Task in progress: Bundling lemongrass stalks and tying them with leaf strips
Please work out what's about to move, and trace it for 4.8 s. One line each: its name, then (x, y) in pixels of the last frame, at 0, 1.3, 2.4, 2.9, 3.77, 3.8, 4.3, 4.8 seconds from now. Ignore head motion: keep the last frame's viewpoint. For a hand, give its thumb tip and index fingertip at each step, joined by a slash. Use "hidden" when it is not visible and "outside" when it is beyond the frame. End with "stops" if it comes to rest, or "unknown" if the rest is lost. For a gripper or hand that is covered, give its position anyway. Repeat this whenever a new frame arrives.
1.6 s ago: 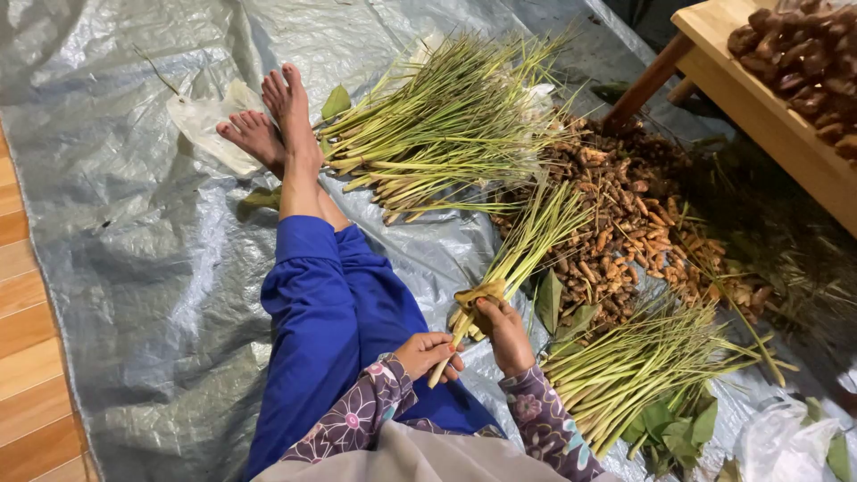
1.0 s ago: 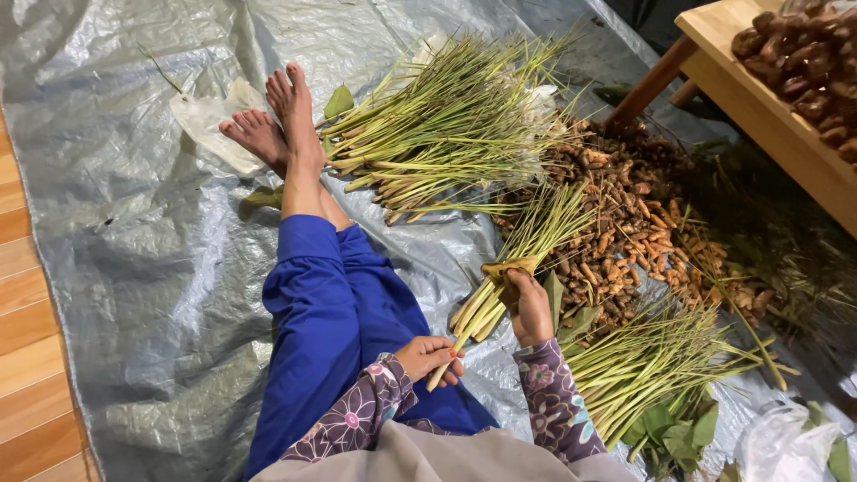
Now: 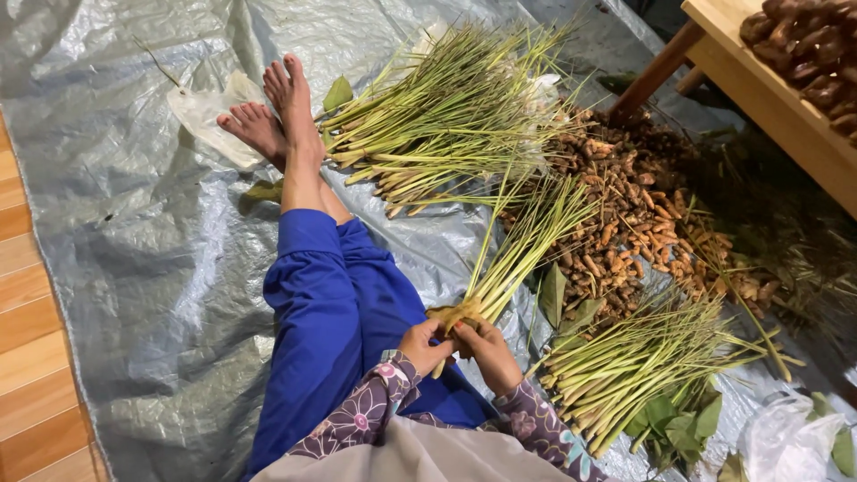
yellow-brown cloth rag: (455, 317) (515, 262) (464, 310) (504, 279) (470, 301) (471, 299) (473, 294) (479, 293)
single lemongrass stalk: (477, 272) (512, 276) (492, 258) (510, 252) (496, 247) (496, 246) (492, 268) (488, 291)
left hand: (462, 350)/(458, 336) (461, 354)/(461, 348) (463, 347)/(468, 335) (462, 348)/(466, 336) (463, 351)/(466, 339) (463, 352)/(467, 340) (460, 352)/(466, 341) (460, 361)/(466, 361)
right hand: (454, 323)/(453, 327) (521, 259)/(517, 261) (467, 302)/(464, 313) (508, 280)/(502, 275) (479, 293)/(472, 297) (480, 292)/(474, 295) (484, 290)/(468, 293) (489, 290)/(479, 291)

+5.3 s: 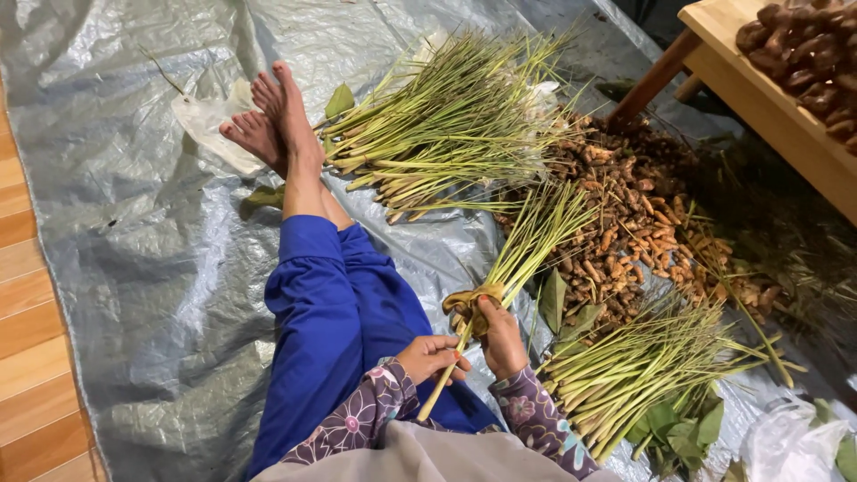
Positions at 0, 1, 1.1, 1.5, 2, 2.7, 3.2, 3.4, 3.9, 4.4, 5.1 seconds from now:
yellow-brown cloth rag: (471, 301) (502, 285) (506, 282) (517, 273) (525, 263) (545, 246) (549, 240) (552, 238) (571, 235) (589, 268) (464, 323)
single lemongrass stalk: (477, 317) (479, 331) (480, 330) (482, 332) (478, 331) (472, 332) (470, 320) (470, 319) (471, 317) (464, 303) (481, 309)
left hand: (460, 356)/(465, 344) (453, 370)/(462, 369) (452, 370)/(461, 369) (451, 375)/(457, 374) (446, 372)/(448, 372) (437, 371)/(440, 372) (432, 355)/(437, 361) (430, 353)/(437, 357) (429, 351)/(435, 356) (437, 336)/(443, 335) (461, 345)/(465, 352)
right hand: (481, 297)/(475, 298) (515, 279)/(504, 277) (519, 276)/(507, 274) (531, 267)/(520, 269) (536, 258)/(527, 259) (552, 240)/(546, 240) (553, 236)/(546, 235) (557, 234)/(552, 235) (580, 230)/(572, 233) (599, 254)/(589, 252) (475, 319)/(468, 331)

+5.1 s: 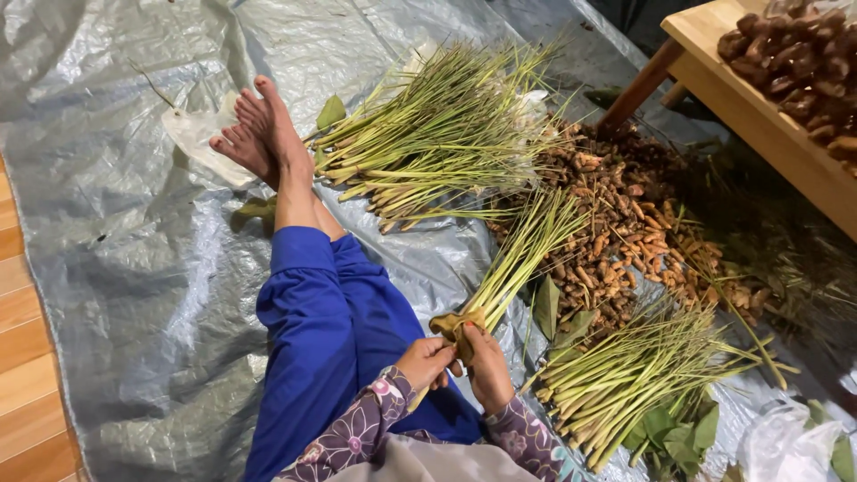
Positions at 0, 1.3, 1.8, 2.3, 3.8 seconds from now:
yellow-brown cloth rag: (457, 328) (504, 296) (485, 301) (501, 288) (548, 247)
single lemongrass stalk: (473, 313) (482, 338) (469, 335) stops
left hand: (454, 350)/(459, 357) (454, 376)/(452, 384) (455, 356)/(465, 362) (457, 363)/(461, 376) (450, 358)/(455, 372)
right hand: (467, 324)/(460, 336) (518, 291)/(504, 290) (501, 294)/(486, 292) (516, 282)/(500, 283) (557, 241)/(549, 243)

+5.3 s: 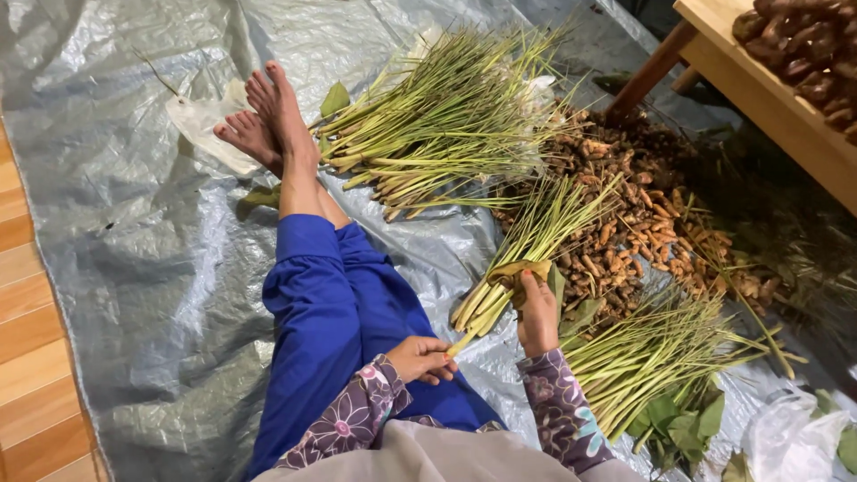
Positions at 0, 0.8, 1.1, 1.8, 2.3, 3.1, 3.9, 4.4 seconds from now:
yellow-brown cloth rag: (520, 274) (472, 310) (503, 290) (472, 316) (489, 302) (473, 319) (499, 309) (477, 328)
single lemongrass stalk: (526, 273) (502, 270) (514, 266) (505, 247) (511, 263) (499, 253) (503, 267) (509, 265)
left hand: (450, 358)/(456, 351) (460, 351)/(464, 347) (464, 351)/(467, 348) (470, 342)/(473, 345) (471, 358)/(475, 355) (468, 349)/(473, 345) stops
right hand: (528, 273)/(522, 272) (477, 305)/(467, 308) (516, 291)/(503, 287) (478, 314)/(468, 317) (495, 300)/(479, 299) (478, 317)/(471, 321) (508, 304)/(486, 297) (478, 326)/(469, 322)

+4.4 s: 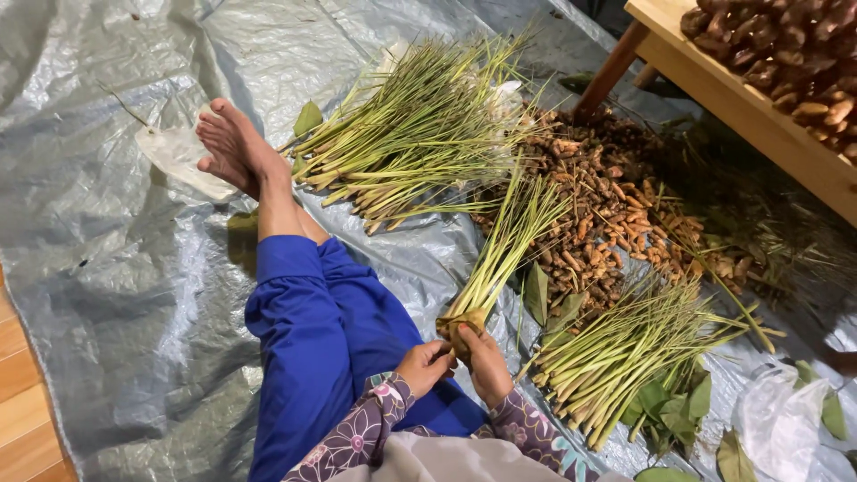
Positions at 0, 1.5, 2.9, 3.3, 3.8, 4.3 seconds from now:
yellow-brown cloth rag: (461, 329) (530, 277) (585, 382) (584, 381) (585, 369) (585, 343)
single lemongrass stalk: hidden hidden hidden hidden (644, 338) (659, 317)
right hand: (462, 327)/(453, 324) (529, 282)/(545, 273) (569, 374)/(574, 378) (572, 367)/(582, 378) (586, 347)/(582, 363) (604, 315)/(600, 324)

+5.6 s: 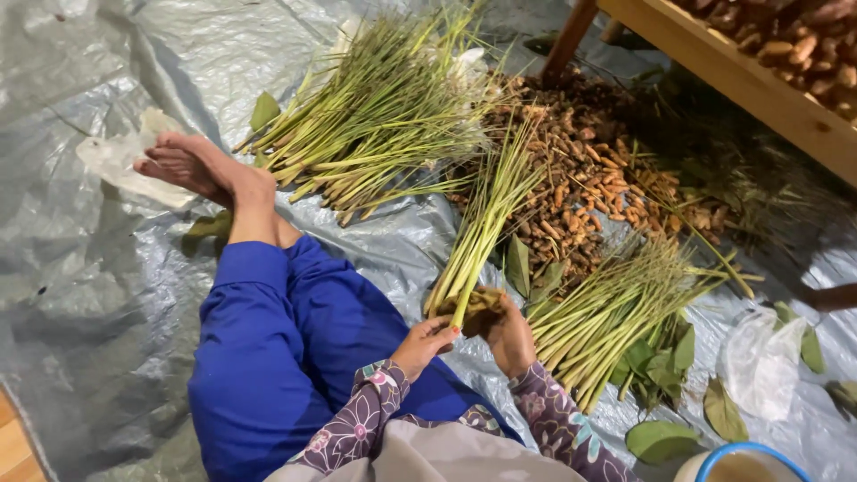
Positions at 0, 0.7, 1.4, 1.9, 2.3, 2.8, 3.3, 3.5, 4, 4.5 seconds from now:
yellow-brown cloth rag: (479, 309) (463, 332) (490, 310) (440, 314) (431, 322) (434, 316) (465, 285) (459, 308) (440, 328) (438, 318)
single lemongrass stalk: (491, 230) (485, 222) (486, 230) (474, 239) (472, 242) (483, 235) (485, 234) (472, 233) (469, 239) (479, 239)
left hand: (461, 329)/(458, 320) (458, 332)/(457, 322) (454, 331)/(453, 324) (452, 330)/(450, 329) (454, 328)/(455, 322) (457, 338)/(453, 334) (454, 334)/(451, 326) (448, 330)/(446, 323) (446, 338)/(442, 323) (450, 344)/(452, 337)
right hand: (501, 297)/(483, 287) (470, 308)/(469, 322) (517, 281)/(511, 305) (468, 307)/(467, 304) (449, 316)/(442, 321) (455, 304)/(449, 305) (465, 288)/(463, 277) (457, 318)/(451, 301) (454, 327)/(450, 310) (461, 306)/(452, 306)

